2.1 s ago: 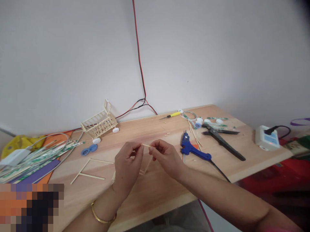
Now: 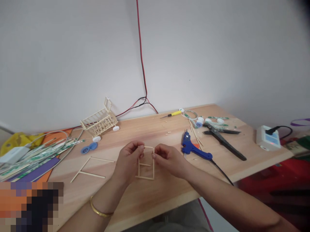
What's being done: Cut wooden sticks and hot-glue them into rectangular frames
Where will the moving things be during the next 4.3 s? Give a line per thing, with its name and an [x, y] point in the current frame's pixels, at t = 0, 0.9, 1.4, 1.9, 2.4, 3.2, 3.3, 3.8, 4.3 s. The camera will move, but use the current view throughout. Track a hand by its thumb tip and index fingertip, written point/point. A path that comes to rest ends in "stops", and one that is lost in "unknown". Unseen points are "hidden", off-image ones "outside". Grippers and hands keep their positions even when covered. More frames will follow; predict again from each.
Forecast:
closed rectangular stick frame: [146, 162] [146, 160] [147, 159] [147, 159] [147, 159] [148, 156] [148, 156] [149, 158] [150, 148]
left hand: [145, 147]/[144, 146] [146, 148]/[144, 143] [144, 145]/[143, 141] [143, 146]/[145, 143] [142, 147]/[144, 141] [159, 165]/[140, 135] [158, 164]/[141, 135] [156, 164]/[146, 138] [119, 137]/[124, 143]
right hand: [153, 156]/[155, 158] [153, 154]/[155, 156] [153, 153]/[154, 155] [154, 151]/[154, 155] [155, 150]/[154, 155] [155, 149]/[156, 153] [155, 148]/[156, 152] [155, 149]/[154, 147] [161, 140]/[160, 139]

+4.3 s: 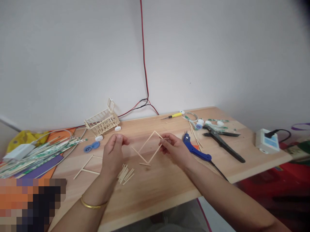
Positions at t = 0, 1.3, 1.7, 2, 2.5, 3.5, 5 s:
closed rectangular stick frame: [151, 148] [160, 130] [156, 135] [152, 138] [145, 148] [145, 155] [143, 149]
left hand: [121, 136]/[126, 142] [136, 144]/[135, 148] [140, 150]/[141, 153] [134, 137]/[140, 137] [137, 142]/[139, 144] [141, 145]/[140, 149] [137, 142]/[138, 145]
right hand: [161, 140]/[160, 139] [173, 131]/[172, 129] [169, 134]/[169, 132] [165, 137]/[165, 136] [164, 136]/[160, 138] [161, 146]/[161, 148] [158, 158]/[155, 150]

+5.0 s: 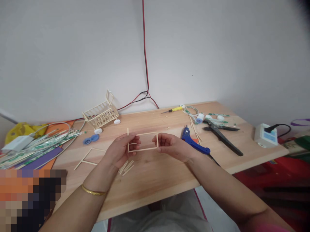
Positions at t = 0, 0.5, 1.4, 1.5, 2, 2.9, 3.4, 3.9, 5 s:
closed rectangular stick frame: [143, 142] [142, 141] [138, 136] [135, 134] [136, 135] [148, 138] [147, 138] stops
left hand: [136, 134]/[138, 138] [135, 134]/[137, 138] [130, 130]/[133, 133] [127, 129]/[130, 132] [128, 130]/[131, 133] [147, 146]/[148, 149] [147, 146]/[146, 151] [148, 147]/[146, 152] [147, 145]/[148, 146]
right hand: [158, 151]/[155, 143] [160, 159]/[154, 143] [159, 144]/[157, 137] [160, 137]/[159, 134] [178, 123]/[175, 123] [160, 145]/[160, 147] [161, 149]/[158, 147] [161, 149]/[159, 147] [159, 146]/[158, 144]

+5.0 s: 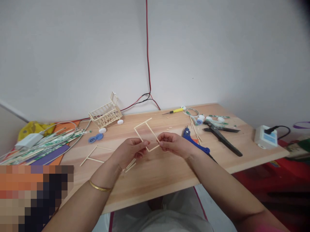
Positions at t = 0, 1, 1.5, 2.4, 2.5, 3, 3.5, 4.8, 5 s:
closed rectangular stick frame: [147, 136] [148, 136] [148, 138] [155, 131] [154, 137] [152, 142] stops
bunch of short wooden sticks: [130, 166] [130, 166] [130, 166] [130, 166] [130, 166] [130, 166] [130, 166] [132, 152] [133, 144]
left hand: [148, 143]/[149, 144] [138, 134]/[139, 137] [136, 133]/[137, 127] [111, 130]/[114, 129] [115, 132]/[119, 132] [123, 128]/[123, 136] [118, 125]/[119, 133] [128, 161]/[131, 161] [130, 152]/[132, 153]
right hand: [160, 144]/[159, 142] [162, 137]/[159, 138] [164, 138]/[160, 139] [166, 131]/[164, 132] [165, 134]/[163, 135] [164, 135]/[162, 133] [165, 133]/[164, 131] [161, 141]/[164, 145] [162, 142]/[163, 146]

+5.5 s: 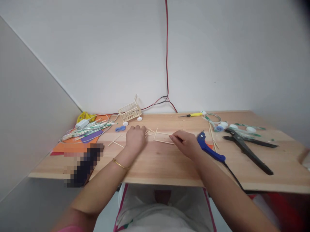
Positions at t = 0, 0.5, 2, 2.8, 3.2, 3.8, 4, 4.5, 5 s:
smartphone: [87, 165] [91, 158] [88, 165] stops
left hand: [143, 133]/[143, 132] [97, 158]/[83, 152] [77, 179]/[71, 178] [68, 177]/[63, 178] [44, 185]/[51, 191] [61, 184]/[70, 186] [72, 185]/[79, 188] [112, 165]/[113, 165] [132, 140]/[136, 139]

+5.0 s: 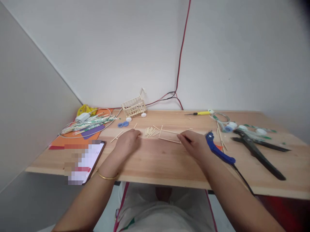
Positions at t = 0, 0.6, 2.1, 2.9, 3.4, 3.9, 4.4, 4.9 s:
open three-stick frame: [118, 137] [126, 138] [158, 157] [166, 159] [172, 158] stops
left hand: [137, 138]/[141, 137] [121, 134]/[121, 134] [146, 150]/[148, 146] [162, 166]/[160, 170] [171, 161]/[172, 161] [173, 163]/[173, 164] [174, 163]/[176, 164] [175, 164]/[176, 161]
right hand: [180, 136]/[181, 141] [190, 130]/[187, 135] [157, 127]/[158, 124] [179, 159]/[178, 158] [181, 153]/[182, 156] [178, 156]/[180, 161] stops

